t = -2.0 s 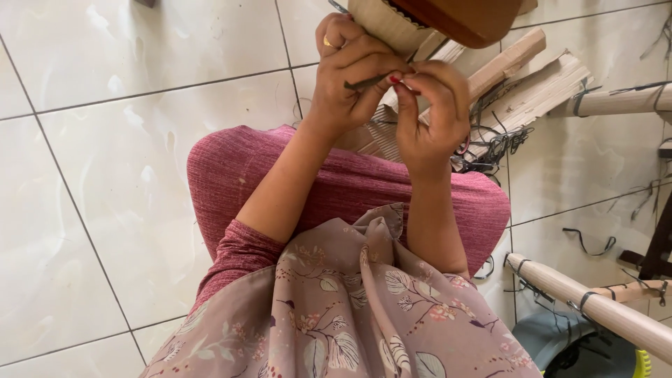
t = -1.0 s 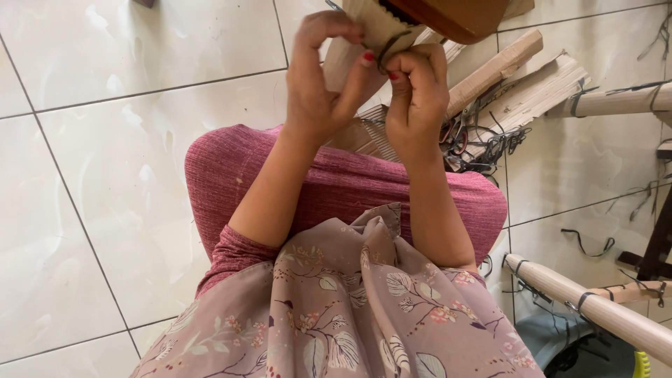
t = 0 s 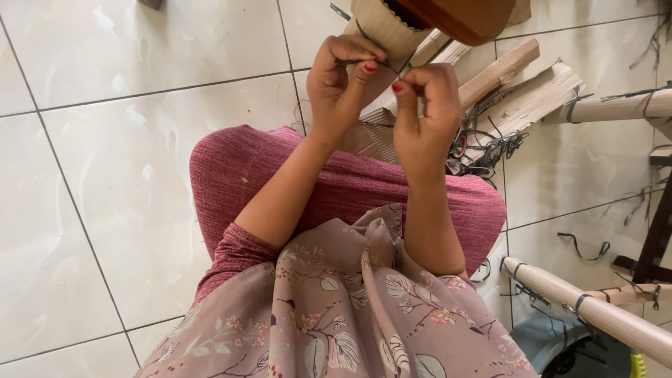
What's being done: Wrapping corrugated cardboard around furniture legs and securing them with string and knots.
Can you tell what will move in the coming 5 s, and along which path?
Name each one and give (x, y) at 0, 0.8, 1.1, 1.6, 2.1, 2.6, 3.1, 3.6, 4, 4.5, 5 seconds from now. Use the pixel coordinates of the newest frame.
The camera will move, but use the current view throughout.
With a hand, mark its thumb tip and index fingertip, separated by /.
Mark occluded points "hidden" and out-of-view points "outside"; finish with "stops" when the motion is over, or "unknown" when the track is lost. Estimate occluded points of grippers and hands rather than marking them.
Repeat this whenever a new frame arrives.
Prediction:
dark string piece: (386, 65) (382, 53) (376, 47) (397, 61) (385, 82) (394, 63) (379, 49) (384, 51) (394, 56) (391, 64) (387, 58)
left hand: (372, 61)/(368, 59) (349, 34)/(342, 48) (364, 55)/(352, 39) (387, 53)/(387, 62) (387, 52)/(387, 58) (389, 58)/(390, 58) (383, 56)/(381, 55) (383, 55)/(383, 55) (362, 83)/(379, 41) (362, 85)/(386, 50) (384, 70)/(361, 32)
right hand: (400, 77)/(400, 87) (430, 63)/(417, 75) (418, 55)/(411, 69) (412, 60)/(405, 71) (383, 79)/(389, 82) (409, 68)/(400, 71) (390, 67)/(392, 65) (391, 62)/(391, 67) (393, 66)/(392, 64) stops

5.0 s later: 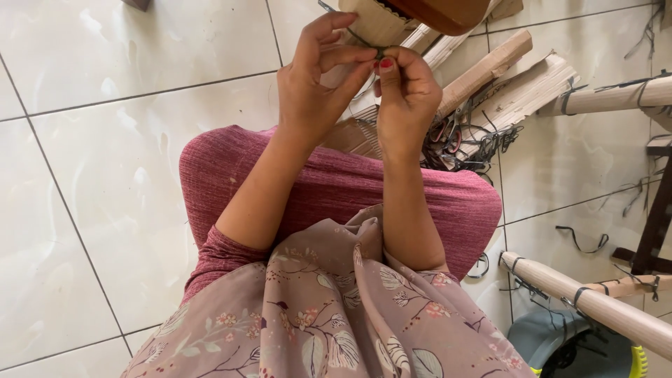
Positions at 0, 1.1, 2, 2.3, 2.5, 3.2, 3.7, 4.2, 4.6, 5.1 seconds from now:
short dark string piece: hidden hidden (358, 96) (356, 100) (365, 87) (379, 106) (384, 111) (407, 63) (414, 56) (312, 55)
left hand: (374, 64)/(350, 25) (350, 46)/(338, 37) (359, 166)/(346, 155) (360, 168)/(348, 156) (365, 163)/(353, 150) (388, 115)/(386, 116) (374, 156)/(384, 150) (313, 111)/(314, 91) (295, 74)/(294, 61) (311, 61)/(305, 24)
right hand: (385, 61)/(381, 55) (406, 59)/(397, 67) (363, 110)/(363, 98) (358, 102)/(358, 105) (378, 95)/(376, 99) (386, 122)/(384, 120) (396, 110)/(399, 105) (411, 84)/(409, 85) (421, 69)/(419, 66) (388, 63)/(390, 48)

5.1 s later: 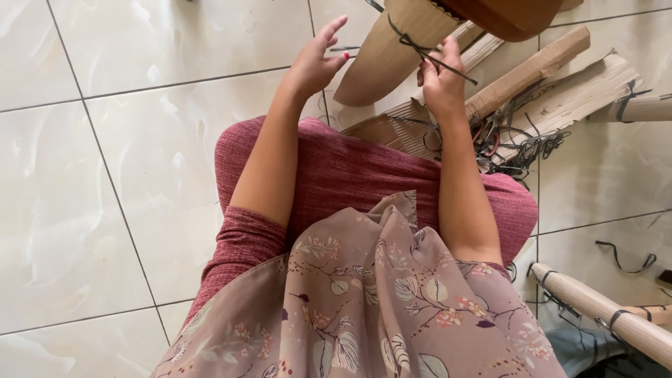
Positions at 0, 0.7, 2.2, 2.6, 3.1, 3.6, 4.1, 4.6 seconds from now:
short dark string piece: (348, 48) (337, 80) (386, 92) (407, 131) (423, 146) (421, 115) hidden hidden
dark string piece: hidden hidden hidden hidden hidden (499, 99) (525, 93) (424, 114)
left hand: (346, 55)/(343, 16) (333, 88)/(329, 90) (374, 98)/(384, 99) (404, 132)/(413, 134) (426, 135)/(431, 137) (414, 125)/(427, 114) (433, 146)/(434, 129) (404, 109)/(412, 107)
right hand: (426, 60)/(430, 43) (408, 79)/(406, 75) (375, 111)/(368, 107) (405, 132)/(402, 133) (427, 129)/(429, 117) (490, 112)/(485, 113) (501, 110)/(490, 117) (439, 120)/(440, 118)

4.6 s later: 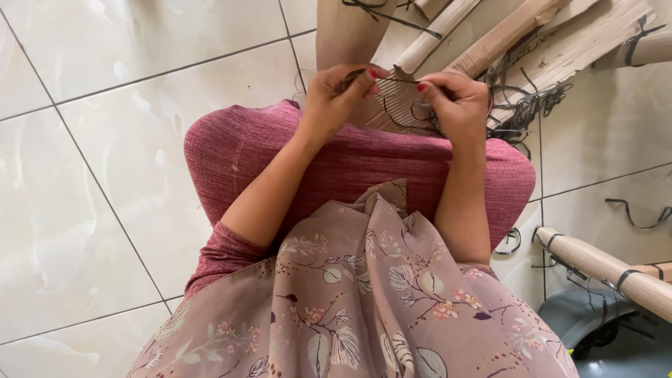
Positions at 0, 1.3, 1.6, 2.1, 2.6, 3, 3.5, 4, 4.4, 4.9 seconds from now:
dark string piece: (399, 80) outside (322, 1) (321, 27) (311, 74) (359, 63) (349, 57) (353, 69) (346, 63) (342, 57)
left hand: (373, 76)/(384, 73) (307, 36)/outside (317, 12)/outside (304, 23)/(307, 12) (307, 72)/(311, 77) (327, 69)/(340, 72) (343, 76)/(354, 62) (347, 65)/(356, 66) (339, 61)/(344, 59) (339, 55)/(335, 52)
right hand: (418, 84)/(419, 82) (402, 21)/(396, 12) (408, 18)/(398, 13) (399, 36)/(394, 32) (378, 67)/(371, 66) (365, 70)/(359, 62) (356, 85)/(354, 88) (360, 79)/(360, 75) (356, 72)/(347, 70) (353, 66)/(346, 65)

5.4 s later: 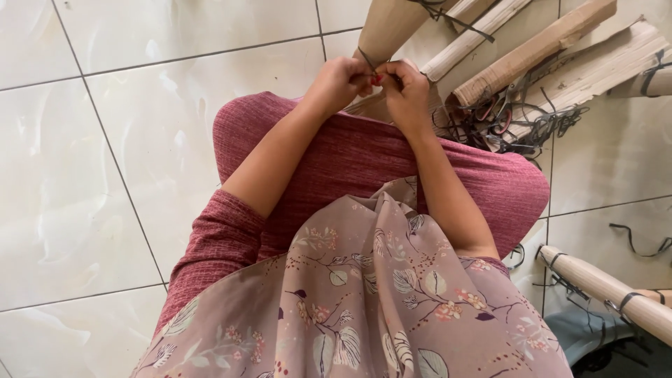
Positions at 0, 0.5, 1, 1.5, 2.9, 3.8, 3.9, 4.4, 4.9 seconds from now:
dark string piece: (372, 67) (372, 61) (388, 61) (392, 68) (377, 65) stops
left hand: (368, 79)/(372, 88) (341, 65)/(357, 75) (377, 76)/(388, 76) (382, 72)/(389, 73) (373, 59)/(363, 55) (372, 71)/(354, 50) (379, 71)/(356, 49) (373, 69)/(357, 48) (364, 63)/(350, 48)
right hand: (384, 76)/(376, 75) (401, 56)/(396, 56) (400, 61)/(400, 64) (391, 80)/(387, 86) (390, 72)/(382, 67) (385, 70)/(380, 73) (382, 70)/(378, 73) (385, 70)/(397, 72) (397, 62)/(413, 73)

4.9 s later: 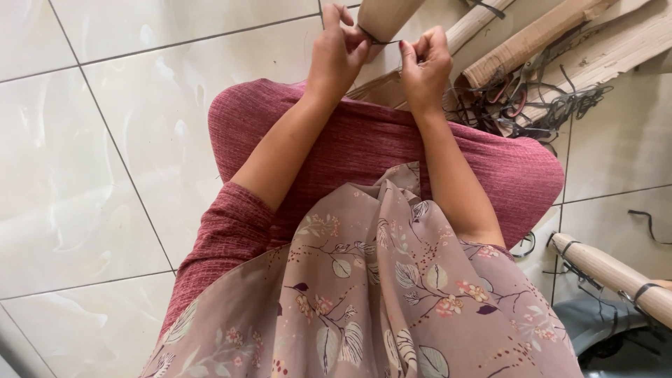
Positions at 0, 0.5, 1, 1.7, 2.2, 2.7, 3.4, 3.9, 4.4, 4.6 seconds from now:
long dark string: hidden (419, 98) (419, 98) (424, 107) (456, 106) (455, 98) (457, 70) (457, 90) (452, 99) (443, 106)
scissors with black and red handles: (508, 94) (508, 94) (508, 94) (508, 94) (508, 94) (507, 81) (551, 113) (480, 184) (465, 152) (470, 145)
left hand: (366, 43)/(350, 27) (393, 136)/(390, 131) (398, 113)/(409, 104) (411, 98)/(410, 100) (443, 101)/(440, 106) (442, 93)/(438, 99) (431, 62)/(432, 61) (439, 77)/(437, 65) (435, 86)/(447, 76) (419, 85)/(435, 74)
right hand: (402, 41)/(418, 53) (412, 131)/(413, 125) (405, 118)/(432, 95) (399, 136)/(401, 125) (473, 86)/(496, 86) (475, 111)/(497, 100) (497, 126)/(501, 114) (498, 222)/(424, 212) (476, 174)/(419, 180) (476, 167)/(425, 172)

